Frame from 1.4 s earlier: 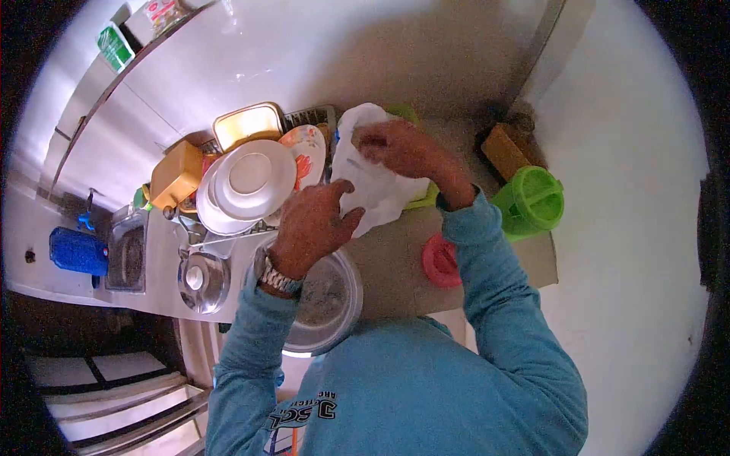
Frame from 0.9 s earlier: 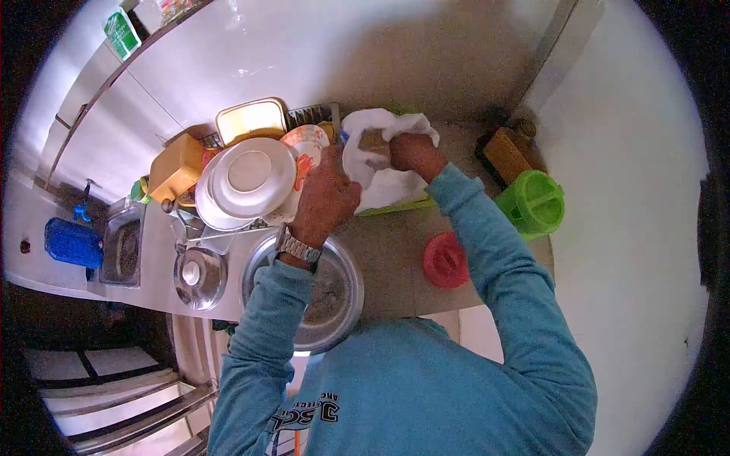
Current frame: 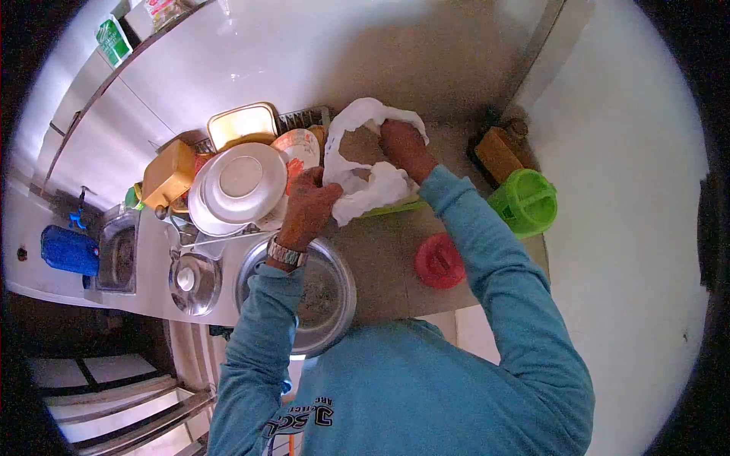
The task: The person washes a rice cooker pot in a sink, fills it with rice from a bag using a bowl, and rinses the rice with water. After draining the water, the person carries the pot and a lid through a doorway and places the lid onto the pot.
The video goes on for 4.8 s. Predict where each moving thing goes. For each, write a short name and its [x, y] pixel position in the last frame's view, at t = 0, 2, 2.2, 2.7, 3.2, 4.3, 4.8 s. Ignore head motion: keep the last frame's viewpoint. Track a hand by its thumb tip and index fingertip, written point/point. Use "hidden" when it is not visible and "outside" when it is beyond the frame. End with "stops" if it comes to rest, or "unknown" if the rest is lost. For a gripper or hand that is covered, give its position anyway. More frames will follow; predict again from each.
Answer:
white plastic rice bag: [370, 162] [366, 176] [342, 130] [342, 178] [345, 176] [366, 174] [365, 176]
small white bowl: hidden [398, 146] [368, 177] [294, 282] [292, 270] hidden [361, 162]
left hand: [340, 188]/[342, 181] [330, 187]/[324, 153] [322, 190]/[334, 167] [322, 163]/[333, 168] [324, 167]/[334, 167] [347, 205]/[343, 176] [334, 204]/[329, 176]
right hand: [388, 142]/[388, 135] [432, 145]/[418, 144] [406, 190]/[400, 168] [322, 282]/[309, 260] [324, 270]/[311, 253] [376, 137]/[374, 128] [372, 142]/[380, 135]

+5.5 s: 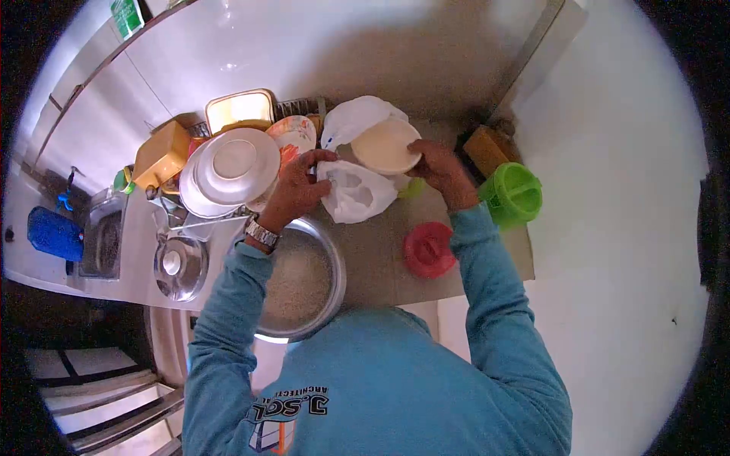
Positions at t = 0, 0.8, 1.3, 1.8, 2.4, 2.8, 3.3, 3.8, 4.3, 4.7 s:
metal rice cooker pot: [297, 279] [297, 279] [297, 279] [297, 279] [297, 279] [297, 279] [284, 286] [144, 313] [101, 276] [91, 252]
white plastic rice bag: [358, 166] [351, 159] [329, 124] [364, 154] [367, 148] [355, 149] stops
small white bowl: [386, 146] [282, 263] [363, 176] [374, 145] hidden hidden hidden hidden hidden hidden
left hand: [327, 183]/[332, 159] [323, 151]/[336, 150] [316, 169]/[329, 156] [342, 145]/[339, 143] [347, 153]/[348, 126] [208, 303]/[207, 301] [241, 334]/[250, 332] [133, 364]/[135, 362] [103, 314]/[100, 311] [84, 279]/[86, 277]
right hand: [412, 145]/[405, 146] [321, 270]/[297, 245] [386, 188]/[386, 171] [387, 133]/[382, 134] [375, 130]/[374, 122] [406, 139]/[409, 127] [341, 248]/[347, 234] [126, 276]/[128, 281] [67, 254]/[68, 253] [78, 247]/[78, 246]

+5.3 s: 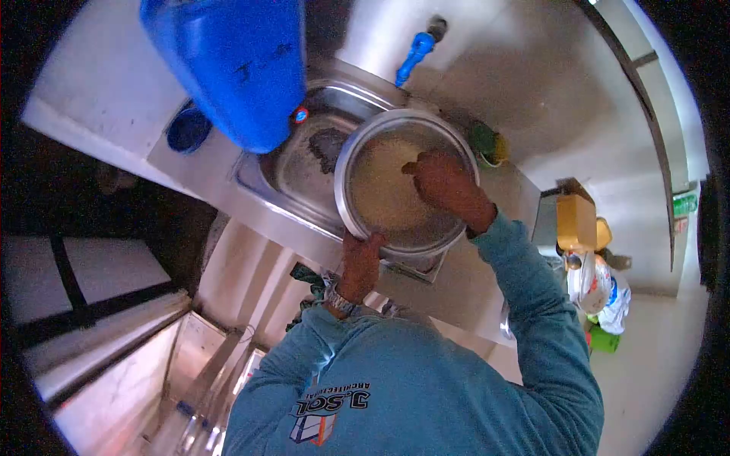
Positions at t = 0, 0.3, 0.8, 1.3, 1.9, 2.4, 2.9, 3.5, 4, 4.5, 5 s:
metal rice cooker pot: [401, 185] [417, 203] [530, 261] [560, 349] [557, 341] stops
white plastic rice bag: [616, 303] [616, 303] [616, 303] [616, 303] [610, 303] [606, 305] [606, 298] [605, 295] [603, 293] [604, 287] [604, 287]
small white bowl: hidden hidden hidden hidden hidden hidden hidden [604, 285] [609, 295] [616, 337] [595, 337]
left hand: [385, 243]/[378, 224] [390, 257]/[384, 236] [492, 305]/[501, 295] [556, 360]/[561, 354] [582, 326]/[581, 319] [616, 305]/[624, 295] [615, 310]/[620, 299] [616, 312]/[623, 300] [617, 318]/[624, 299] [612, 332]/[609, 321] [562, 359]/[553, 351]
right hand: [419, 175]/[410, 169] [495, 192]/[490, 181] [617, 324]/[619, 317] [592, 365]/[590, 363] [606, 319]/[605, 314] [604, 287]/[602, 285] [605, 273]/[607, 268] [607, 285]/[610, 280] [613, 299]/[613, 297] [621, 338]/[623, 335] [597, 340]/[599, 340]

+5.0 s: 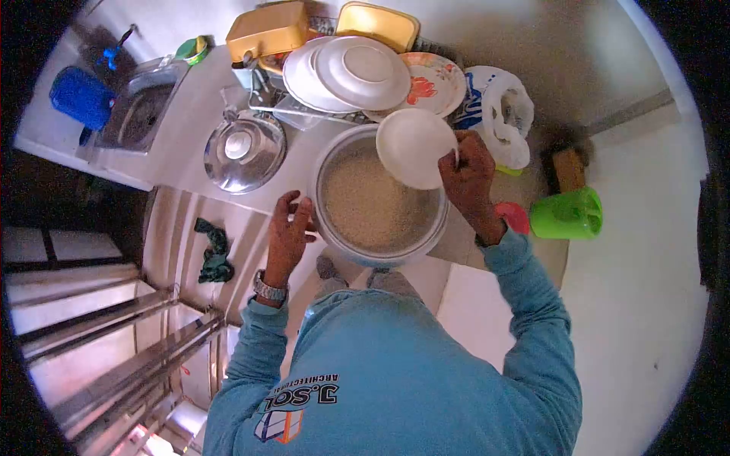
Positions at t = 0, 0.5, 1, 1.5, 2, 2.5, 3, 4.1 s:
metal rice cooker pot: [376, 201] [377, 197] [274, 225] [109, 250] [121, 127] [147, 116] [139, 111] [145, 112]
small white bowl: [416, 148] [545, 131] hidden hidden hidden hidden hidden hidden
left hand: [308, 200]/[299, 194] [333, 205]/[320, 193] [204, 262]/[199, 235] [97, 289]/[97, 282] [103, 161]/[103, 159] [136, 131]/[132, 128] [121, 129]/[123, 127] [125, 130]/[126, 130]
right hand: [441, 160]/[448, 157] [567, 144]/[567, 142] [491, 119]/[498, 78] [461, 47]/[467, 52] [80, 99]/[84, 98] [110, 107]/[119, 97] [121, 101]/[122, 97] [149, 120]/[148, 116]

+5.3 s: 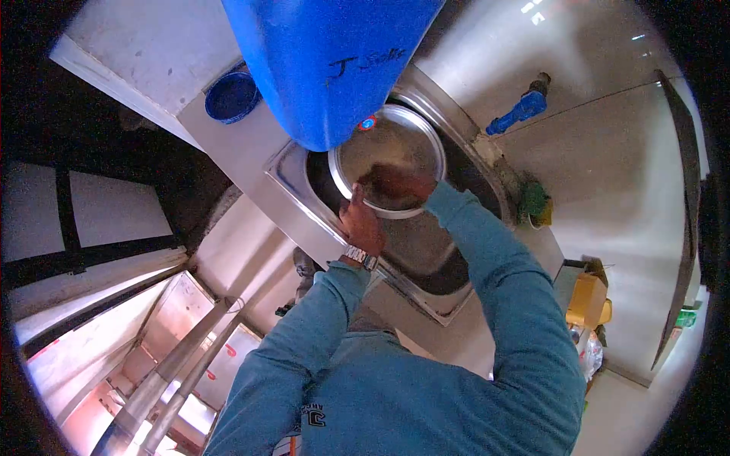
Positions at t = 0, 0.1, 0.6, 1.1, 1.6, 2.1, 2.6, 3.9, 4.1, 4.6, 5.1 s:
metal rice cooker pot: [388, 161] [387, 162] [388, 160] [388, 162] [402, 148] [381, 150] [389, 168] [425, 215] [424, 223] [432, 235] [438, 257]
left hand: [375, 215]/[361, 195] [372, 218]/[361, 198] [373, 201]/[358, 189] [372, 189]/[366, 195] [400, 195]/[401, 195] [364, 178]/[359, 185] [371, 196]/[372, 199] [389, 230]/[375, 222] [384, 225]/[374, 229] [371, 217]/[375, 233] [392, 236]/[381, 242]
right hand: [385, 190]/[374, 184] [395, 172]/[386, 162] [366, 164]/[360, 157] [375, 156]/[367, 150] [158, 298]/[147, 296] [151, 320]/[142, 320] [401, 160]/[393, 144] [385, 210]/[378, 195] [396, 249]/[392, 236] [424, 243]/[421, 221] [379, 244]/[411, 219]

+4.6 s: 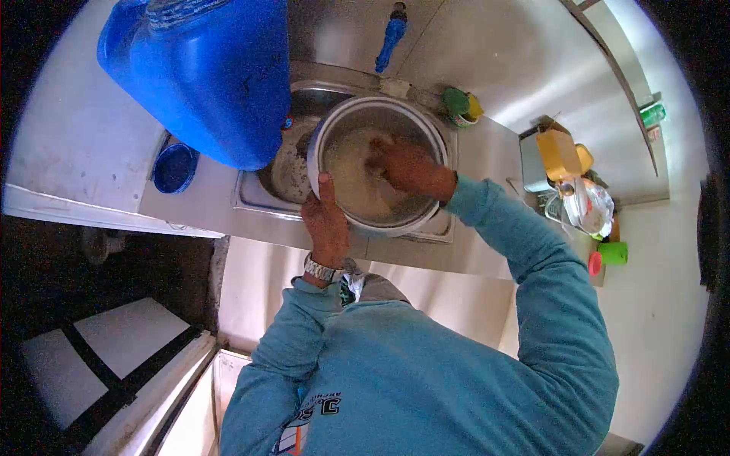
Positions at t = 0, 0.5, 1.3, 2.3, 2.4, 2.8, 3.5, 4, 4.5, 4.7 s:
metal rice cooker pot: [378, 165] [390, 175] [404, 179] [434, 185] [433, 182] [422, 176] [420, 171] [415, 172] [383, 164] [366, 163]
left hand: [325, 178]/[338, 193] [345, 178]/[345, 194] [363, 210]/[345, 182] [395, 184]/[382, 202] [389, 181]/[380, 200] [379, 175]/[372, 195] [376, 171]/[371, 190] [379, 176]/[368, 190] [351, 180]/[346, 181] [327, 182]/[327, 184]
right hand: [379, 178]/[367, 165] [346, 198]/[360, 169] [381, 204]/[370, 187] [394, 172]/[401, 164] [387, 190]/[387, 176] [399, 197]/[402, 167] [388, 173]/[394, 155] [401, 186]/[392, 159] [394, 149]/[380, 128] [370, 157]/[358, 134]

